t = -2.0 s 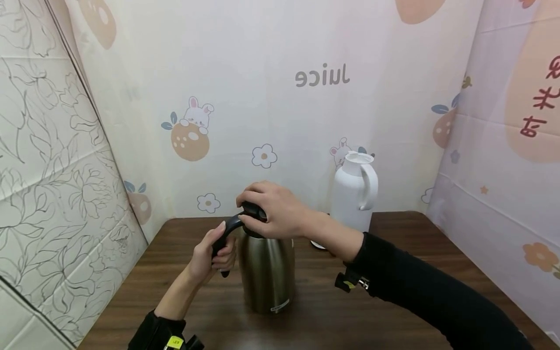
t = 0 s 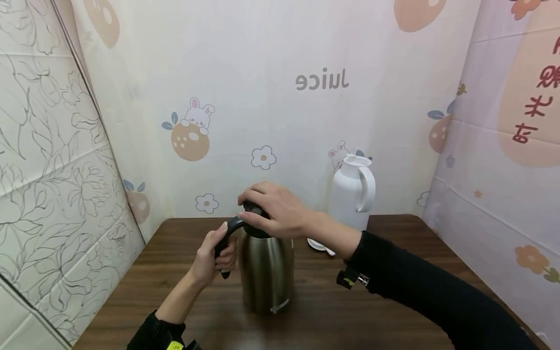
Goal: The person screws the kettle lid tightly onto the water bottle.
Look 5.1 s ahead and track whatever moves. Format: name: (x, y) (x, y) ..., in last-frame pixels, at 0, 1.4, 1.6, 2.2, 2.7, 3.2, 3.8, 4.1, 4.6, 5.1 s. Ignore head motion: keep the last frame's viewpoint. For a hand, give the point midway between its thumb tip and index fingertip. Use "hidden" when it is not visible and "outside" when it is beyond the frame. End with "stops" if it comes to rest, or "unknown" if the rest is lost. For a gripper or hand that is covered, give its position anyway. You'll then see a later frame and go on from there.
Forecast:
left hand: (230, 241) (232, 242) (232, 241) (232, 242) (231, 242) (231, 242) (240, 250) (256, 261) (266, 265) (266, 264)
right hand: (247, 211) (247, 210) (247, 208) (248, 208) (250, 204) (266, 220) (271, 218) (274, 215) (277, 213) (306, 227)

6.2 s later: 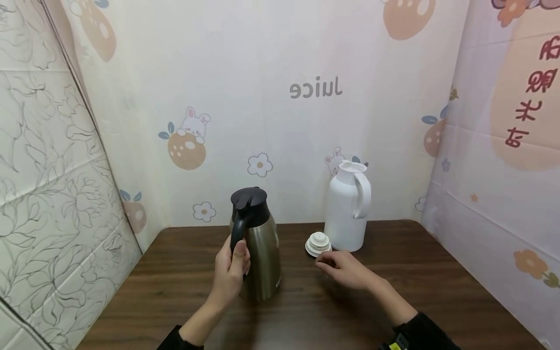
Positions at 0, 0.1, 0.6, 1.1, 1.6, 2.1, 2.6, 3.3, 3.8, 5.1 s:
stainless steel thermos jug: (258, 255) (254, 251) (235, 236) (220, 226) (215, 220) (215, 217) stops
black thermos lid: (248, 196) (245, 194) (223, 183) (209, 177) (205, 174) stops
left hand: (252, 248) (248, 244) (227, 223) (210, 214) (204, 207) (201, 204) (200, 207) (194, 195) (240, 202) (277, 227)
right hand: (325, 267) (325, 268) (329, 267) (330, 267) (330, 266) (331, 266) (331, 264) (334, 261) (335, 247) (319, 242)

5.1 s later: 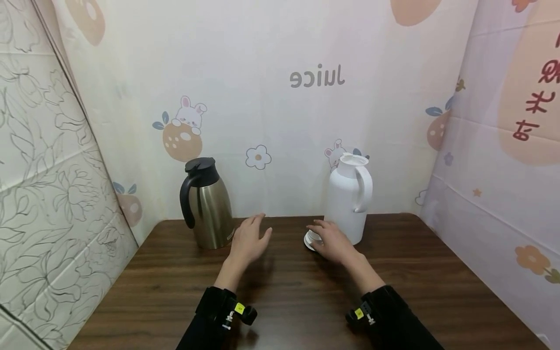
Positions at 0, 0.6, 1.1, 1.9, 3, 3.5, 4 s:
white thermos lid: (313, 239) (319, 251) (324, 256) (325, 254) (322, 247) (320, 240) (322, 238)
right hand: (318, 236) (323, 249) (327, 252) (332, 253) (326, 245) (338, 232) (339, 231)

